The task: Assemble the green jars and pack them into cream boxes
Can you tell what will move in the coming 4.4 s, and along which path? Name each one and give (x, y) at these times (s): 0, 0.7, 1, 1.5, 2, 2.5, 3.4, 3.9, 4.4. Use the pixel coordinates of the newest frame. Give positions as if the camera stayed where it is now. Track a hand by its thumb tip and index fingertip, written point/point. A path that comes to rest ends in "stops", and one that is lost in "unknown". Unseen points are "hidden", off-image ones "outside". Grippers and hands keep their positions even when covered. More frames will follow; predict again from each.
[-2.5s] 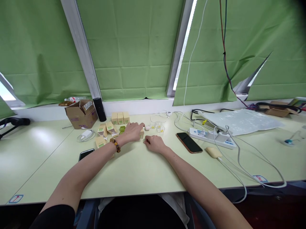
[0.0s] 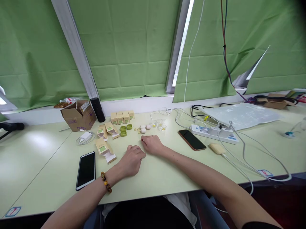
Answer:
green jar base: (123, 133) (123, 133) (127, 134) (134, 137) (142, 136) (141, 140) (140, 141) (141, 142) (141, 144)
left hand: (140, 160)/(147, 159) (122, 137)/(123, 138) (121, 137)/(122, 139) (126, 144)/(130, 145) (136, 143)/(134, 133) (140, 145)/(137, 135) (140, 147)/(136, 136) (139, 147)/(138, 137) (142, 149)/(143, 140)
right hand: (143, 140)/(143, 141) (143, 143)/(141, 143) (143, 143)/(141, 143) (140, 145)/(139, 135) (141, 142)/(141, 133) (142, 145)/(143, 135) (144, 147)/(141, 144) (143, 147)/(142, 137) (140, 151)/(140, 139)

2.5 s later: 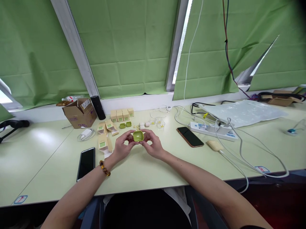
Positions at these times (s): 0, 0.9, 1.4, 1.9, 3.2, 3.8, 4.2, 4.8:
green jar base: (138, 136) (137, 137) (138, 138) (139, 140) (134, 132) (132, 131) (137, 135) (137, 137)
left hand: (138, 141)/(135, 132) (138, 143)/(134, 132) (137, 143)/(136, 133) (140, 145)/(142, 136) (130, 134)/(133, 130) (129, 130)/(134, 132) (138, 140)/(137, 136) (138, 141)/(133, 131)
right hand: (140, 141)/(141, 132) (142, 143)/(139, 140) (140, 143)/(139, 134) (138, 146)/(138, 135) (139, 141)/(140, 128) (139, 141)/(139, 130) (140, 140)/(140, 130) (139, 142)/(140, 134)

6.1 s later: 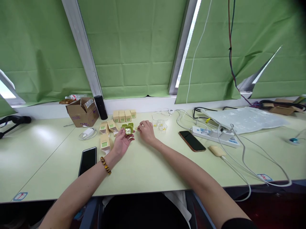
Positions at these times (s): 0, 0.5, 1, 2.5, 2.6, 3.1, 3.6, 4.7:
green jar base: (129, 130) (131, 131) (131, 132) (137, 140) (137, 141) (136, 142) (136, 143) (142, 132)
small yellow plastic piece: (138, 128) (143, 129) (144, 130) (140, 137) (139, 137) (137, 141) hidden hidden
left hand: (126, 129)/(127, 129) (128, 131)/(129, 130) (128, 131)/(129, 130) (131, 131)/(138, 140) (131, 132)/(139, 141) (132, 133)/(140, 142) (134, 134)/(140, 143) (135, 134)/(136, 136)
right hand: (139, 128)/(137, 130) (146, 129)/(146, 130) (147, 132)/(148, 133) (142, 137)/(138, 138) (142, 139)/(137, 138) (139, 140)/(138, 142) (139, 140)/(138, 143) (142, 137)/(143, 128)

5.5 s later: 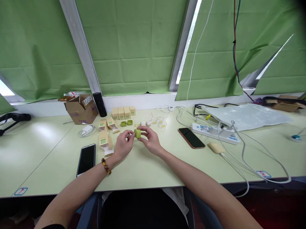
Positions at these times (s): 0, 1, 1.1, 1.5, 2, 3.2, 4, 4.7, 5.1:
green jar base: (138, 134) (139, 132) (139, 133) (137, 134) (137, 135) (137, 134) (132, 129) (129, 127) (130, 128)
left hand: (134, 134)/(133, 135) (136, 138)/(136, 128) (136, 138)/(137, 128) (136, 139)/(137, 129) (137, 139)/(137, 130) (137, 139)/(136, 129) (132, 133)/(130, 126) (130, 132)/(126, 124) (130, 132)/(126, 125)
right hand: (139, 138)/(138, 129) (140, 137)/(139, 128) (140, 138)/(138, 131) (140, 140)/(137, 136) (140, 139)/(136, 137) (140, 139)/(135, 135) (145, 128)/(144, 124) (145, 132)/(142, 132) (148, 131)/(150, 125)

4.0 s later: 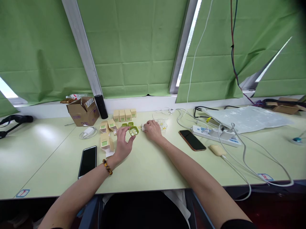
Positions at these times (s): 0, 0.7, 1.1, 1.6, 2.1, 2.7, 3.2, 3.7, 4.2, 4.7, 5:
white jar insert: (143, 128) (143, 132) (148, 130) (150, 123) (145, 129) (142, 132) (141, 132) (140, 134) stops
left hand: (133, 135)/(131, 128) (131, 134)/(127, 126) (132, 134)/(128, 127) (132, 134)/(128, 127) (135, 136)/(132, 129) (137, 139)/(133, 131) (136, 136)/(135, 127) (136, 137)/(136, 127) (137, 138)/(136, 129) (137, 138)/(138, 130) (139, 139)/(136, 129)
right hand: (146, 130)/(145, 126) (146, 134)/(143, 134) (149, 133)/(151, 127) (153, 124)/(150, 125) (142, 132)/(147, 127) (141, 135)/(142, 131) (141, 133)/(141, 129) (140, 134)/(139, 134) stops

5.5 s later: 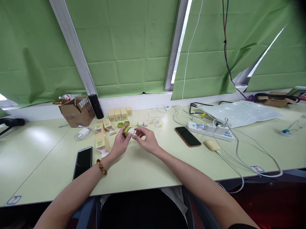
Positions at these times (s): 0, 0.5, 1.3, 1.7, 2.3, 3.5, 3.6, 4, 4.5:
green jar base: (127, 131) (130, 134) (129, 135) (131, 136) (131, 137) (127, 133) (127, 133) (127, 132) (125, 131)
white jar insert: (131, 131) (134, 135) (132, 136) (131, 135) (131, 136) (127, 129) stops
clear jar lid with yellow tab: (159, 124) (159, 124) (159, 124) (159, 124) (159, 124) (159, 124) (158, 125) (156, 126) (137, 125)
left hand: (131, 133)/(129, 126) (134, 137)/(137, 133) (134, 137)/(136, 130) (132, 137)/(134, 133) (134, 136)/(135, 132) (124, 131)/(126, 129) (125, 131)/(126, 129) (124, 131)/(126, 130) (122, 130)/(124, 129)
right hand: (132, 136)/(133, 131) (134, 138)/(130, 133) (136, 138)/(130, 133) (134, 140)/(131, 131) (134, 140)/(131, 132) (153, 122)/(160, 118) (155, 124)/(164, 119) (157, 128)/(157, 122) (139, 130)/(139, 127)

